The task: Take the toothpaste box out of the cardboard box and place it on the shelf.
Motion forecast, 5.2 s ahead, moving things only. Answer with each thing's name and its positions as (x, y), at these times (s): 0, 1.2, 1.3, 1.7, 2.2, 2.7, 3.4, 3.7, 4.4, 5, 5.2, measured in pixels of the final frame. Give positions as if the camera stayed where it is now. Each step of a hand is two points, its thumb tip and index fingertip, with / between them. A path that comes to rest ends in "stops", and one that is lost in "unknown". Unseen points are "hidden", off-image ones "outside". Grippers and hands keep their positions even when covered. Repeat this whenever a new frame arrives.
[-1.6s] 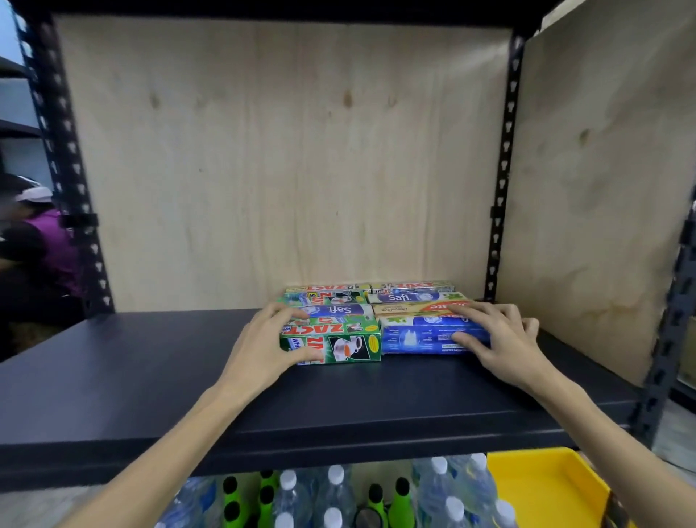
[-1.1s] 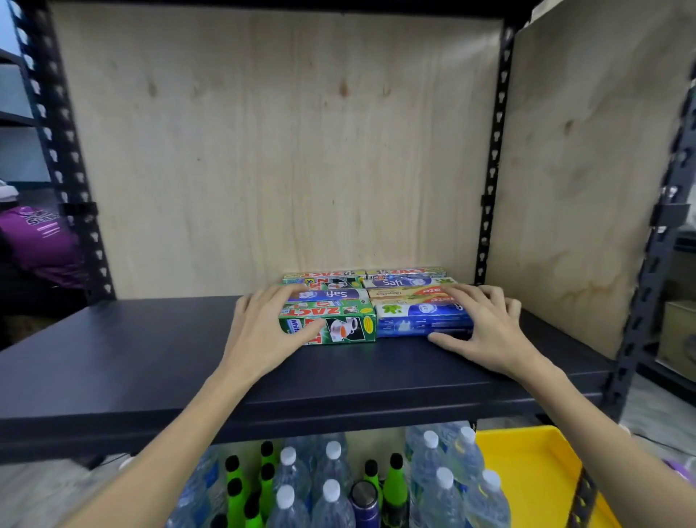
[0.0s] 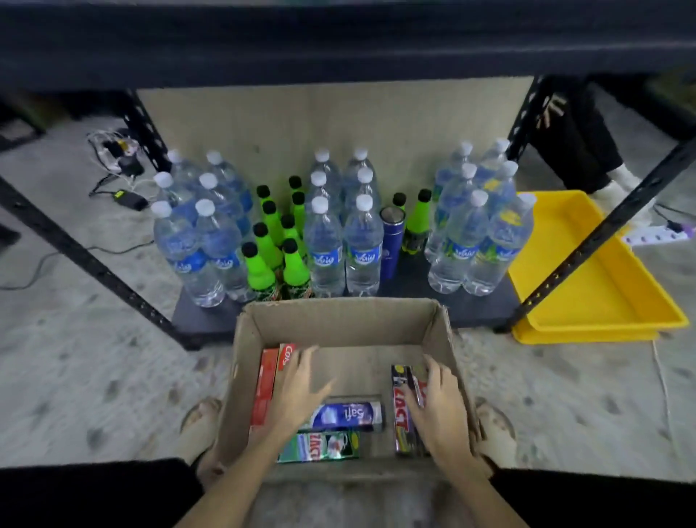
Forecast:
blue and white Safi toothpaste box: (335, 415) (338, 407) (338, 404) (337, 402) (335, 392) (318, 325) (303, 10) outside outside outside outside
black and silver Zact toothpaste box: (402, 409) (387, 387) (388, 383) (387, 381) (391, 369) (410, 310) outside outside outside outside outside
left hand: (338, 378)/(319, 345) (343, 403)/(338, 387) (341, 398)/(334, 385) (345, 411)/(336, 387) (339, 401)/(338, 373) (316, 337)/(315, 301) outside outside outside outside outside
right hand: (405, 391)/(424, 363) (383, 403)/(410, 370) (385, 398)/(409, 370) (385, 397)/(408, 372) (394, 390)/(407, 362) (422, 340)/(432, 289) outside outside outside outside outside

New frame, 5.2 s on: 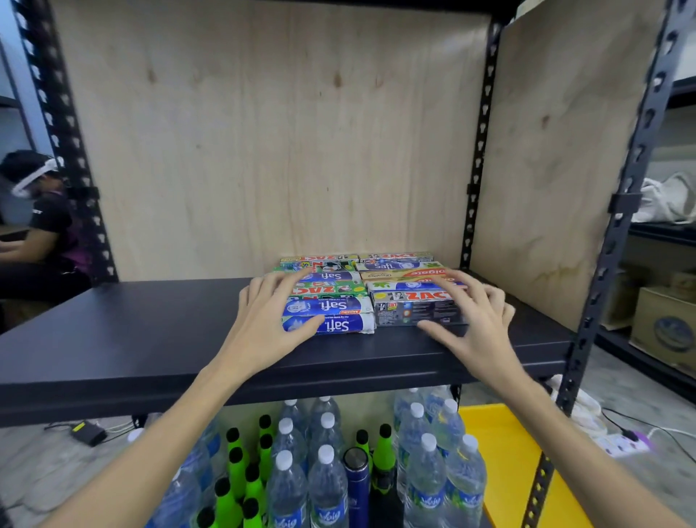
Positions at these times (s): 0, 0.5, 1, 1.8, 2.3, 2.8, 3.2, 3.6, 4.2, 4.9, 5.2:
red and gold Colgate toothpaste box: outside outside outside outside outside outside outside outside (277, 309) (317, 268) (317, 265)
black and silver Zact toothpaste box: outside outside outside outside outside outside outside outside (422, 309) (410, 265) (411, 263)
left hand: (320, 314)/(308, 269) (324, 471)/(305, 413) outside outside outside outside outside outside/(222, 525) (268, 310)/(267, 281) (326, 263)/(323, 250) (332, 260)/(325, 239)
right hand: (422, 322)/(434, 278) (354, 493)/(383, 438) outside outside outside outside outside outside/(366, 517) (426, 316)/(408, 277) (410, 256)/(399, 240) (406, 257)/(406, 230)

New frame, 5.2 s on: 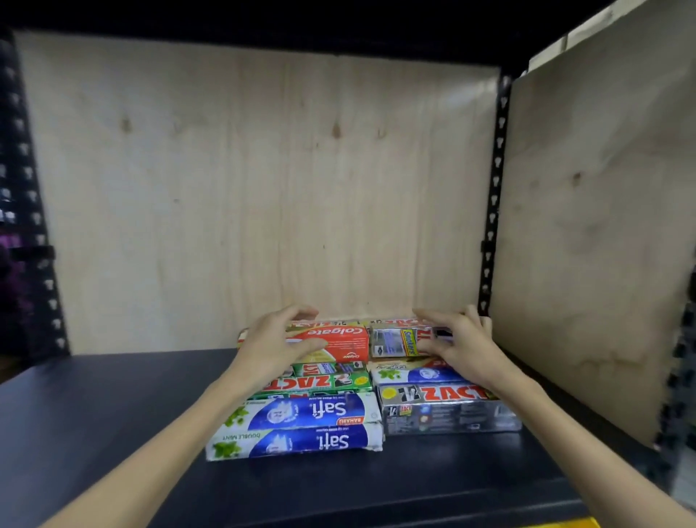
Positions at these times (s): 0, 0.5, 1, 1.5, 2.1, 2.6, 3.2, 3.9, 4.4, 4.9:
left hand: (328, 343)/(319, 312) (317, 469)/(307, 429) outside outside outside outside outside outside outside outside
right hand: (418, 335)/(417, 300) (377, 494)/(386, 427) outside outside outside outside outside outside outside outside

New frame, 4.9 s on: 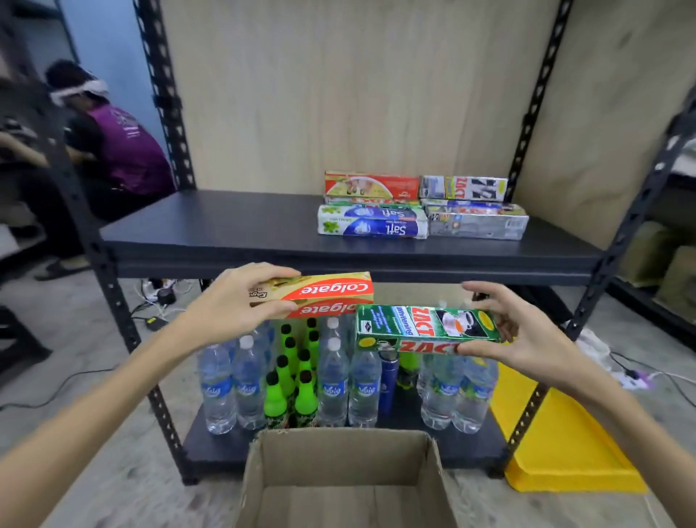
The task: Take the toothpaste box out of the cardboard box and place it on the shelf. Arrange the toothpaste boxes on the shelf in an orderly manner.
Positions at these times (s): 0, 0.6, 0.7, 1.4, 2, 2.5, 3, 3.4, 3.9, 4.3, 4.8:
red and gold Colgate toothpaste box: (310, 295) (317, 229) (320, 230) (312, 223) (312, 223) (304, 226) (227, 209) (203, 204) (230, 194) (233, 185) (232, 185)
green Zact toothpaste box: (427, 328) (430, 231) (429, 226) (411, 205) (412, 204) (421, 205) stops
left hand: (295, 305)/(298, 275) (306, 224)/(311, 212) (312, 227)/(314, 207) (390, 181)/(389, 170) (370, 187)/(369, 168) (278, 230)/(282, 213) (219, 204)/(212, 204) (219, 220)/(213, 199) (202, 208)/(190, 187) (206, 196)/(196, 182) (202, 193)/(195, 181)
right hand: (464, 351)/(465, 290) (462, 237)/(464, 196) (458, 229)/(461, 190) (437, 195)/(444, 169) (436, 191)/(441, 175) (341, 232)/(340, 215) (227, 233)/(252, 191) (232, 220)/(219, 205) (256, 194)/(277, 186) (261, 191)/(272, 172) (257, 191)/(273, 171)

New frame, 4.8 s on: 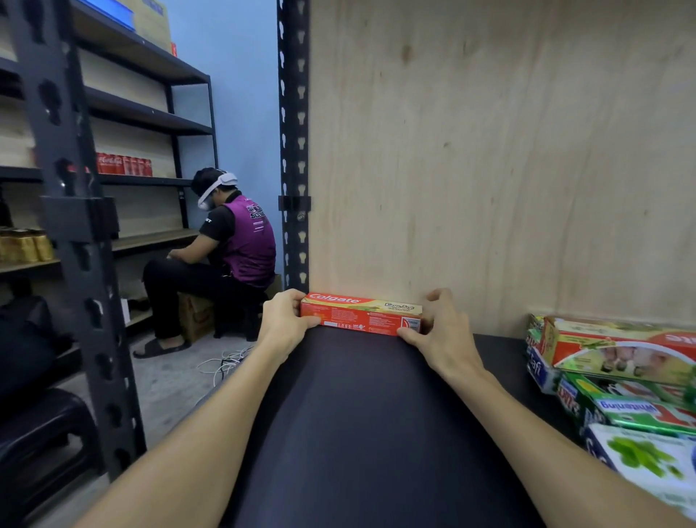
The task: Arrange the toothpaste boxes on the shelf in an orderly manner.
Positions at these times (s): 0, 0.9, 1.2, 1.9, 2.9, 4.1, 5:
red and gold Colgate toothpaste box: (625, 354) (625, 354) (625, 354) (538, 331) (377, 388) (354, 368) (355, 329)
left hand: (317, 323)/(310, 303) (523, 339)/(495, 299) (605, 330)/(565, 289) (474, 309)/(473, 294) (310, 394)/(294, 366) (299, 380)/(285, 344) (326, 334)/(304, 305)
right hand: (402, 330)/(428, 300) (575, 325)/(608, 269) outside (627, 335)/(617, 298) (450, 422)/(456, 359) (419, 367)/(436, 321) (397, 343)/(416, 321)

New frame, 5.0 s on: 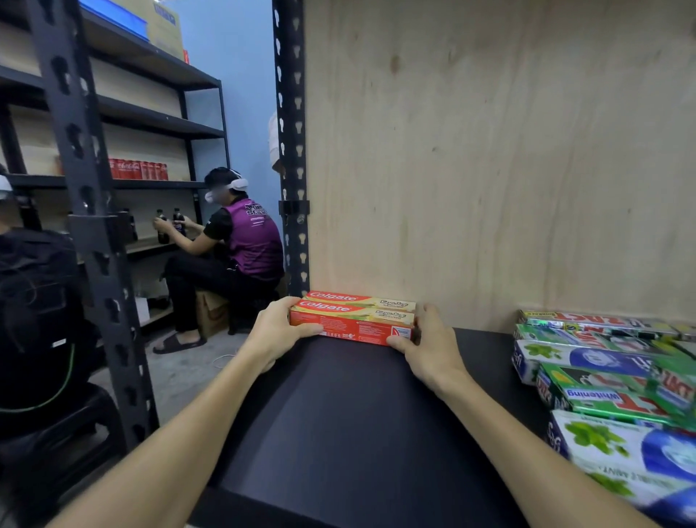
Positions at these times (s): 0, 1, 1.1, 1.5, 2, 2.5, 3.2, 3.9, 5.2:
black and silver Zact toothpaste box: outside outside outside outside outside outside outside outside (587, 337)
green Zact toothpaste box: (674, 386) (674, 386) (674, 386) (674, 386) outside (608, 343) (597, 311) (657, 314) (657, 314)
left hand: (324, 329)/(305, 302) (391, 396)/(352, 339) (419, 427)/(374, 357) (684, 464)/(581, 368) outside/(679, 351) (552, 332)/(549, 306) (547, 307)/(532, 277) outside (662, 340)/(654, 314)
right hand: (390, 338)/(408, 317) (430, 396)/(472, 344) (454, 424)/(495, 363) outside outside outside (667, 316)/(676, 282) outside outside

